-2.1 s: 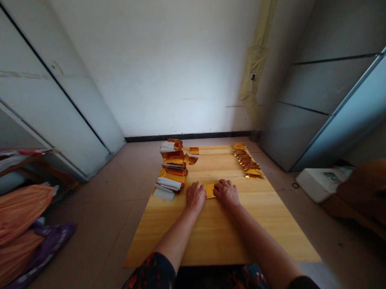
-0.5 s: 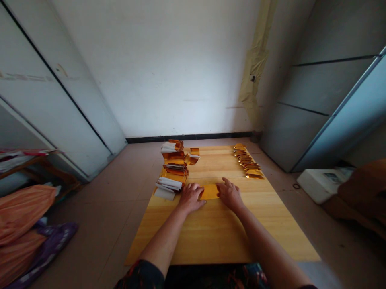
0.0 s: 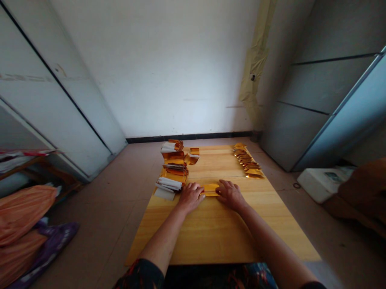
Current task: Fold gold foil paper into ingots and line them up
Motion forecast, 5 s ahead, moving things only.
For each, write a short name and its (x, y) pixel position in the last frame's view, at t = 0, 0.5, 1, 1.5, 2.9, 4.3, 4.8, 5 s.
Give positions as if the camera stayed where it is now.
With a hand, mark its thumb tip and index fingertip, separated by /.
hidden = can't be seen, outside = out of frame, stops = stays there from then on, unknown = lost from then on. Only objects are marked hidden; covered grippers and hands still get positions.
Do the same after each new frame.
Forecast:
left hand: (204, 195)/(205, 190) (202, 187)/(200, 190) (201, 188)/(200, 189) (200, 188)/(199, 188) (201, 190)/(202, 187) (200, 186)/(202, 184) stops
right hand: (218, 197)/(217, 193) (215, 184)/(217, 186) (215, 185)/(217, 187) (215, 186)/(218, 185) (215, 186)/(213, 186) stops

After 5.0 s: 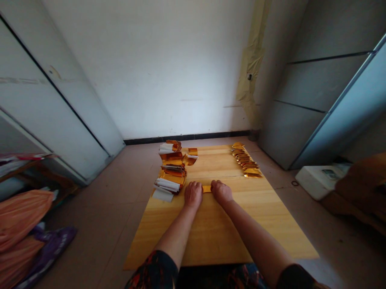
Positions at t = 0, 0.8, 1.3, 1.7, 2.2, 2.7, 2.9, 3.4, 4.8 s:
left hand: (199, 187)/(201, 189) (199, 191)/(200, 189) (200, 191)/(201, 189) (200, 191)/(202, 186) (200, 191)/(202, 185) (201, 193)/(202, 194) (200, 195)/(202, 196) (201, 195)/(204, 196) (200, 192)/(199, 193)

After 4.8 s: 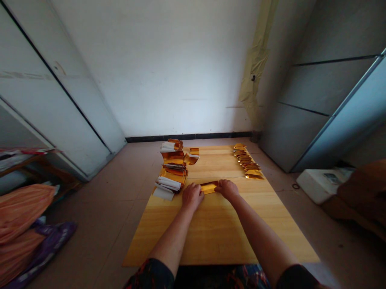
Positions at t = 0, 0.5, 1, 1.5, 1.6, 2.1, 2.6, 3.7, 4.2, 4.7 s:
gold foil paper sheet: (209, 188) (208, 188) (208, 186) (209, 187) (210, 187) (209, 187) (210, 188) (211, 190) (211, 191) (211, 196)
left hand: (200, 192)/(200, 193) (203, 192)/(205, 194) (205, 192)/(204, 192) (200, 193)/(205, 192) (199, 193)/(205, 193) (200, 193)/(203, 189) (200, 195)/(203, 194) (203, 197)/(204, 187) (201, 197)/(205, 195) (198, 201)/(206, 199)
right hand: (217, 189)/(219, 189) (214, 186)/(214, 187) (210, 192)/(213, 188) (220, 190)/(216, 189) (221, 189)/(217, 189) (220, 188)/(216, 187) (221, 189)/(217, 190) (220, 196)/(219, 187) (221, 195)/(218, 194) (224, 198)/(218, 200)

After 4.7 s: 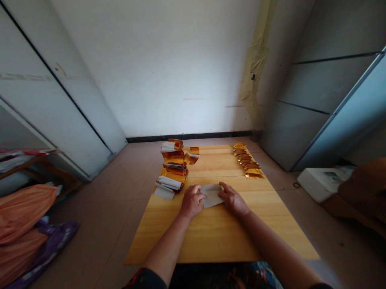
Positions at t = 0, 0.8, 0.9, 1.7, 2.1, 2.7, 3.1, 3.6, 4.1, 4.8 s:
left hand: (199, 200)/(206, 198) (206, 197)/(207, 188) (206, 197)/(206, 184) (207, 198)/(207, 196) (207, 198)/(208, 200) (204, 196)/(208, 197) (204, 198)/(208, 196) (204, 200)/(213, 197) (203, 202)/(214, 198) (208, 204)/(212, 201)
right hand: (224, 197)/(218, 199) (220, 194)/(212, 181) (219, 193)/(211, 180) (216, 193)/(216, 195) (220, 200)/(218, 200) (217, 204)/(216, 200) (211, 204)/(211, 193) (221, 201)/(221, 191) (219, 208)/(214, 198) (219, 207)/(214, 200)

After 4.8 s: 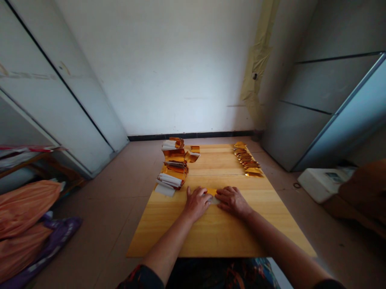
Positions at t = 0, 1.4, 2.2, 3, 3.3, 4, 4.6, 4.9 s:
gold foil paper sheet: (213, 195) (211, 194) (211, 194) (210, 193) (210, 192) stops
right hand: (218, 205)/(214, 198) (216, 195)/(218, 196) (221, 194)/(218, 194) (218, 193)/(218, 192) (217, 196)/(217, 196) (215, 204)/(213, 202) (211, 203)/(210, 201) (212, 205)/(209, 200)

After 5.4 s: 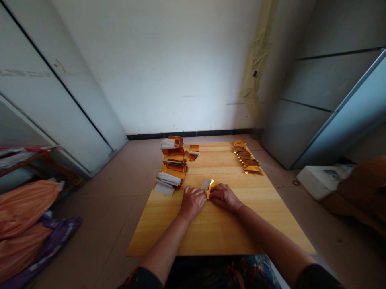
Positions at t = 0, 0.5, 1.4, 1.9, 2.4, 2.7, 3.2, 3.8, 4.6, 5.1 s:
left hand: (206, 198)/(208, 198) (202, 201)/(207, 201) (201, 205)/(209, 200) (201, 204)/(208, 201) (202, 204)/(208, 200) (205, 201)/(208, 199) (207, 198)/(208, 197) (206, 194)/(205, 198) (204, 196)/(205, 199) (200, 194)/(201, 197)
right hand: (211, 200)/(210, 199) (209, 192)/(209, 194) (208, 192)/(209, 194) (210, 190)/(210, 192) (215, 192)/(210, 191) (212, 192)/(208, 196) (213, 193)/(208, 196) (210, 195)/(209, 196) (209, 196)/(208, 197) (209, 200)/(206, 195)

